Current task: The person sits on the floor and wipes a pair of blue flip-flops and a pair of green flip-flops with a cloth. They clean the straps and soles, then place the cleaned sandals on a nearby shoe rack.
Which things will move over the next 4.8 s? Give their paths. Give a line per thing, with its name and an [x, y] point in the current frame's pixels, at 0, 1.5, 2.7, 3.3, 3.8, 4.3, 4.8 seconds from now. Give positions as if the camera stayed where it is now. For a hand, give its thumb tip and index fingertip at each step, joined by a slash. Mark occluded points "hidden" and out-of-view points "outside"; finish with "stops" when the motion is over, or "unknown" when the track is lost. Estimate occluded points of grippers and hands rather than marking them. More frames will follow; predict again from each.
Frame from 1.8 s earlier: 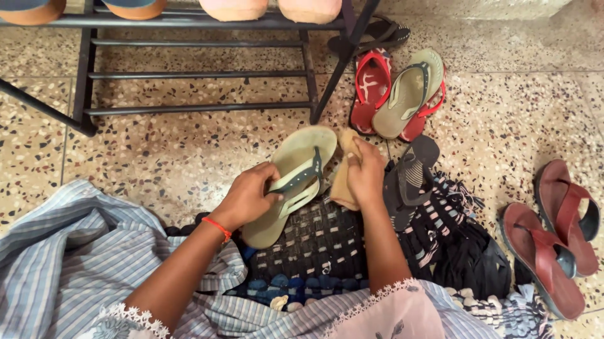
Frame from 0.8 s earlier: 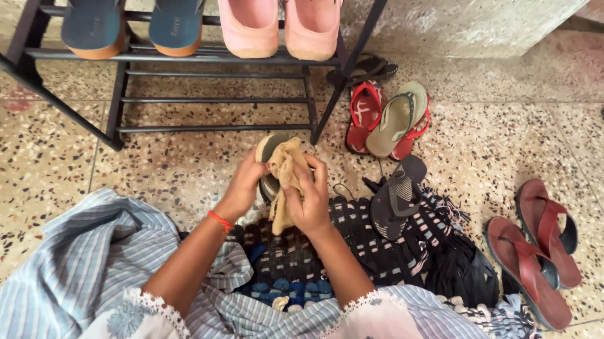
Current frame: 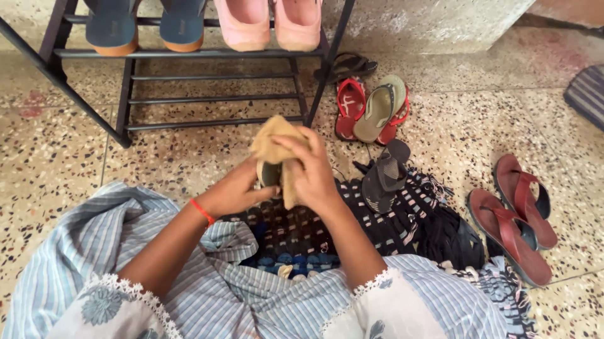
green flip-flop: [269, 173] [248, 157] [269, 150] [261, 151] [270, 155] [261, 152] [274, 166]
tan cloth: [280, 151] [272, 165] [294, 170] [282, 163] [303, 172] [271, 127] [312, 200]
left hand: [275, 195]/[279, 161] [253, 172]/[247, 148] [266, 154]/[259, 142] [263, 161]/[259, 137] [260, 156]/[259, 132] [264, 169]/[266, 141] [258, 166]/[256, 140]
right hand: [289, 161]/[275, 141] [276, 178]/[272, 159] [297, 175]/[293, 161] [287, 169]/[284, 149] [304, 172]/[307, 154] [273, 123]/[277, 117] [313, 187]/[319, 177]

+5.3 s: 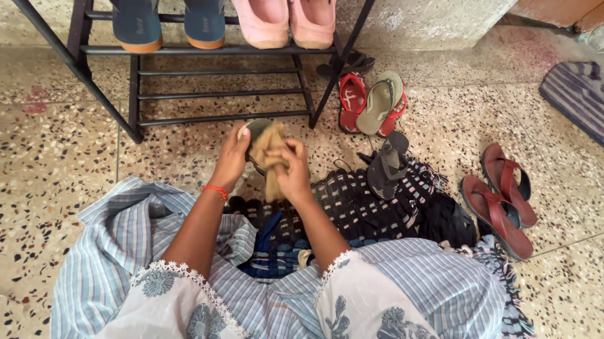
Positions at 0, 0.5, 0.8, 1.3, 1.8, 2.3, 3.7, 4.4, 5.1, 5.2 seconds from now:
green flip-flop: [254, 143] [257, 161] [264, 165] [258, 157] [280, 161] [280, 163] [282, 160] [263, 152] [285, 166] [276, 161]
tan cloth: [269, 155] [293, 188] [308, 199] [285, 155] [319, 184] [302, 162] [312, 171] [286, 168] [306, 200] [297, 185]
left hand: [246, 129]/[248, 124] [235, 150]/[223, 139] [239, 161]/[233, 145] [260, 167]/[264, 147] [260, 160]/[253, 144] [278, 172]/[275, 155] [268, 166]/[266, 149] [254, 165]/[249, 127] [256, 165]/[261, 138] [259, 166]/[263, 137]
right hand: [272, 165]/[268, 156] [303, 193]/[293, 186] [318, 204]/[308, 197] [298, 174]/[288, 147] [328, 191]/[322, 169] [314, 176]/[310, 147] [320, 174]/[318, 150] [297, 180]/[292, 156] [316, 197]/[295, 185] [313, 189]/[297, 169]

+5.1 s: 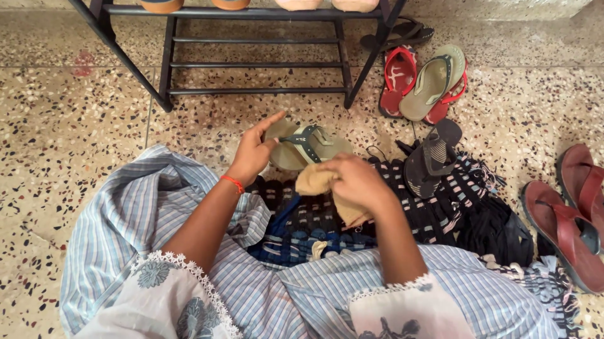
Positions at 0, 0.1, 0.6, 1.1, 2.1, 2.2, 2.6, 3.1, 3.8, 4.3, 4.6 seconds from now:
green flip-flop: [308, 148] [298, 141] [289, 149] [316, 150] [305, 153] [306, 153] [301, 152] [301, 151] [309, 154] [308, 154] [303, 152]
tan cloth: [326, 186] [316, 170] [309, 155] [354, 136] [332, 163] [359, 169] [326, 160] [320, 155] [352, 158] [344, 156] [314, 161]
left hand: [277, 143]/[284, 114] [279, 144]/[287, 114] [283, 156]/[309, 126] [283, 149]/[299, 118] [265, 148]/[273, 118] [265, 148]/[273, 119] [266, 149]/[275, 116] [266, 148]/[276, 119] [266, 149]/[279, 124] stops
right hand: [337, 184]/[316, 169] [333, 176]/[318, 152] [324, 160]/[307, 146] [367, 147]/[363, 120] [343, 172]/[331, 159] [362, 173]/[359, 159] [335, 175]/[324, 159] [332, 171]/[319, 153] [354, 170]/[350, 154] [348, 169]/[343, 154] [324, 175]/[310, 160]

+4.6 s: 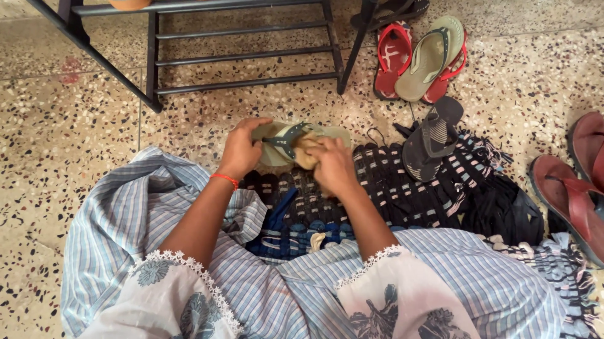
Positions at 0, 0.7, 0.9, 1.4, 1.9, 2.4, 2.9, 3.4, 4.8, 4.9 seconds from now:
tan cloth: [310, 153] [340, 145] [305, 146] [303, 144] [308, 138] [315, 139] [315, 144] [320, 156] [314, 148] [328, 148]
left hand: [259, 144]/[270, 121] [261, 143]/[261, 105] [261, 143]/[261, 105] [261, 141]/[263, 103] [263, 141]/[268, 104] [267, 140]/[274, 107] [266, 142]/[275, 115] [265, 143]/[276, 120] stops
right hand: [321, 166]/[306, 151] [350, 157]/[339, 138] [322, 159]/[307, 142] [323, 159]/[307, 140] [323, 156]/[309, 138] [331, 153]/[318, 141] [332, 158]/[318, 142] [323, 162]/[315, 151] [319, 155]/[313, 151] [330, 154]/[327, 147]

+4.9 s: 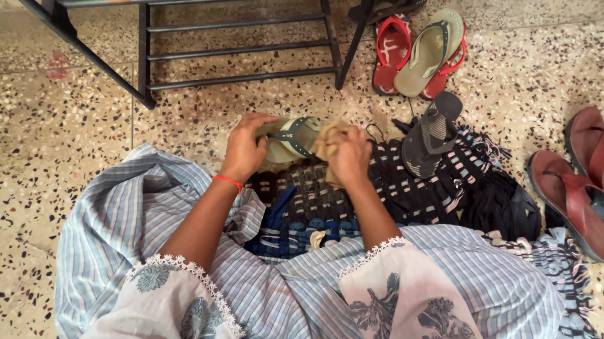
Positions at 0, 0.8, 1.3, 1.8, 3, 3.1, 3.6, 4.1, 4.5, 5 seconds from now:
green flip-flop: [298, 138] [298, 139] [291, 138] [285, 141] [304, 139] [302, 144] [310, 141] [304, 138] [291, 139] [310, 137]
tan cloth: [328, 144] [326, 135] [309, 144] [305, 125] [347, 134] [330, 125] [355, 142] [335, 135] [311, 124] [351, 134]
right hand: [331, 149]/[327, 143] [334, 145]/[327, 138] [322, 151]/[311, 138] [317, 141]/[306, 121] [352, 144]/[349, 119] [341, 142]/[334, 115] [359, 150]/[359, 127] [343, 155]/[334, 133] [323, 143]/[312, 123] [357, 145]/[357, 120]

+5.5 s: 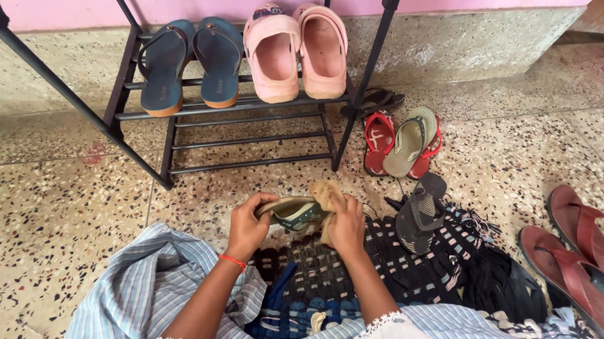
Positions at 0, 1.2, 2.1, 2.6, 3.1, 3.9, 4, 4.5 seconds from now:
green flip-flop: [299, 212] [287, 227] [304, 217] [294, 219] [292, 228] [299, 215] [307, 215] [300, 227]
tan cloth: [327, 202] [293, 199] [332, 200] [308, 196] [291, 206] [316, 196] [337, 199] [294, 202]
left hand: [267, 212]/[274, 196] [272, 210]/[275, 205] [268, 211]/[275, 211] [268, 212]/[276, 212] [266, 212]/[273, 209] [270, 213]/[278, 214] stops
right hand: [337, 217]/[333, 194] [317, 219]/[301, 199] [341, 216]/[333, 197] [323, 218]/[312, 202] [310, 220]/[296, 208] [329, 216]/[318, 200] [344, 216]/[337, 196] [318, 221]/[300, 204]

